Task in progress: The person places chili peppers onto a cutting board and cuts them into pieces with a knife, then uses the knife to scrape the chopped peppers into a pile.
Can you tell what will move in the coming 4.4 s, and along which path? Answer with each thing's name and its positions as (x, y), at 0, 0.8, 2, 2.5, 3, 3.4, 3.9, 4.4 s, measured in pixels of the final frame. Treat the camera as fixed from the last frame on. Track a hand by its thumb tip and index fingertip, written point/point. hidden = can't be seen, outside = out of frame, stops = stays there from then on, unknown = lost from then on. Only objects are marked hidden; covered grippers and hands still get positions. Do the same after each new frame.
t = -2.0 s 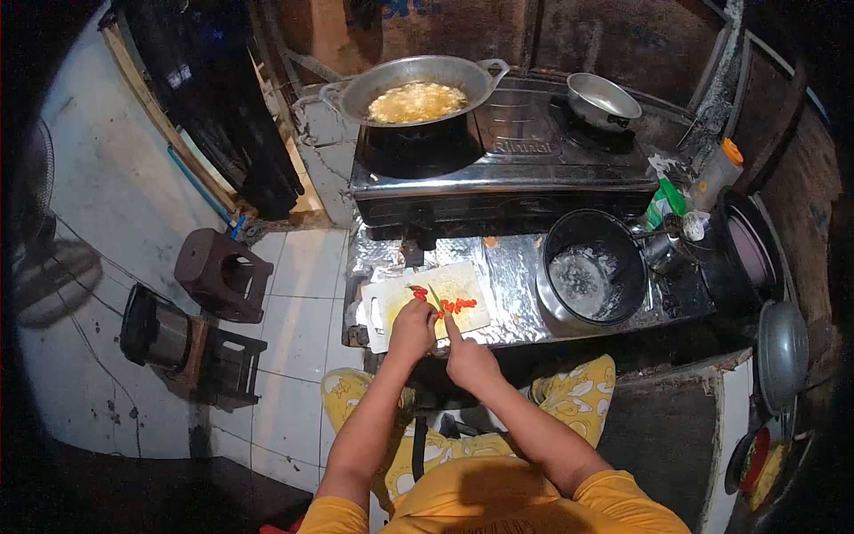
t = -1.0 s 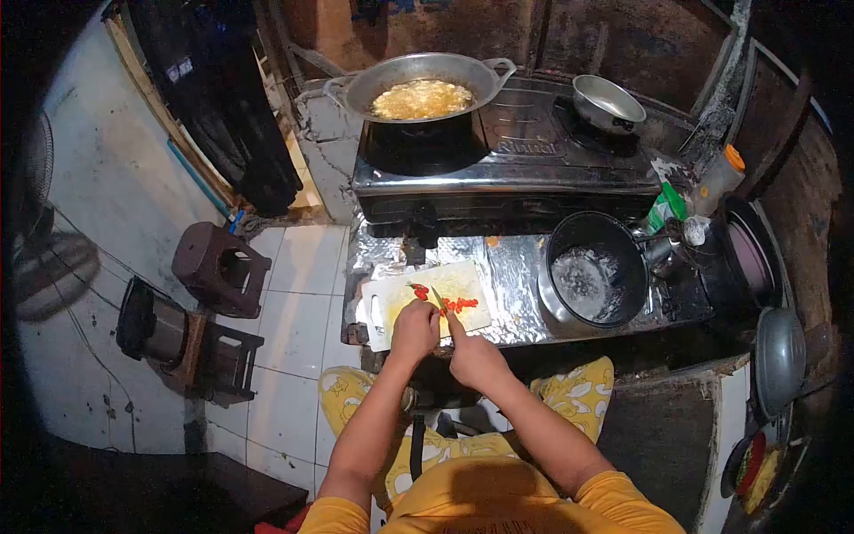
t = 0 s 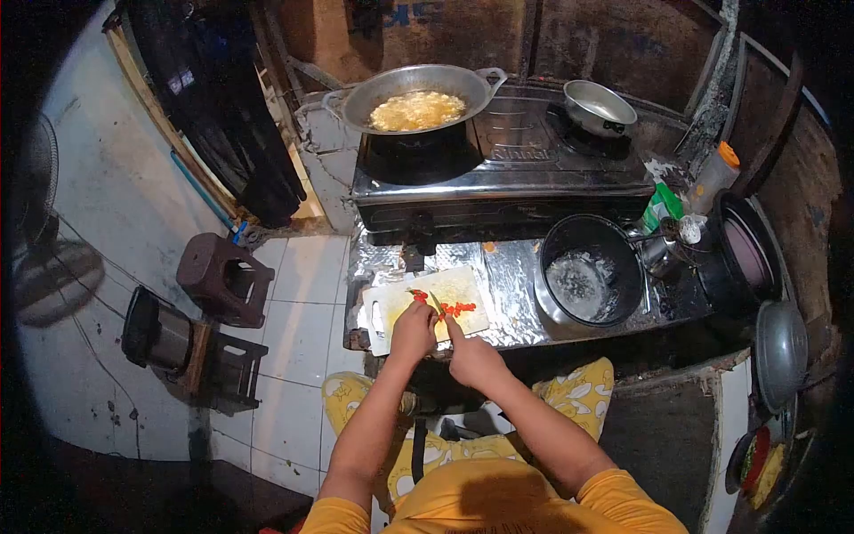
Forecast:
dark red chili pepper: (419, 292) (419, 292) (419, 292) (419, 292) (419, 292) (419, 292) (419, 292) (424, 319)
left hand: (434, 317)/(432, 316) (435, 318)/(433, 315) (436, 318)/(433, 320) (447, 380)/(445, 382) (517, 361)/(521, 363) (440, 379)/(438, 381) (412, 293)/(413, 288) (416, 322)/(413, 317)

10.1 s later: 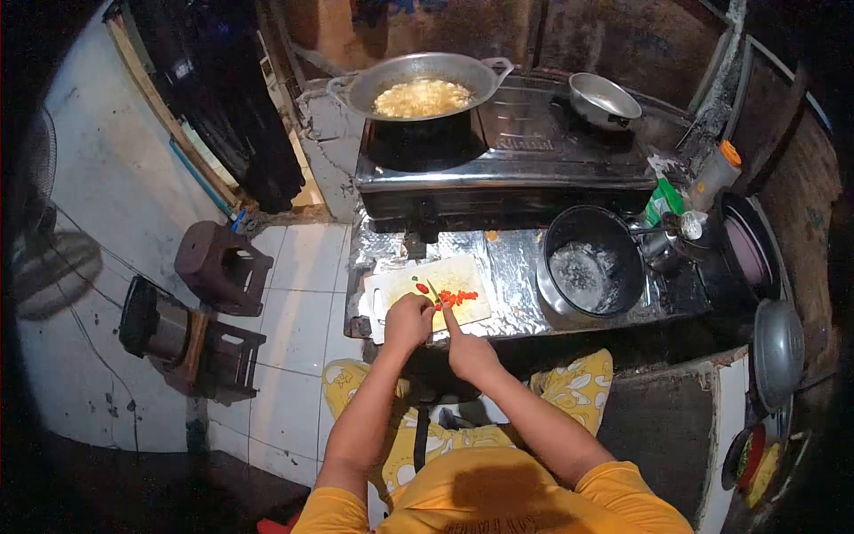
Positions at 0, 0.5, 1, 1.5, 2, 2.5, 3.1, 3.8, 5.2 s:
left hand: (434, 309)/(429, 307) (432, 308)/(429, 308) (433, 311)/(427, 316) (432, 311)/(427, 315) (432, 307)/(428, 306) (433, 309)/(429, 307) (433, 309)/(428, 310) (432, 307)/(427, 308) (420, 292)/(418, 284)

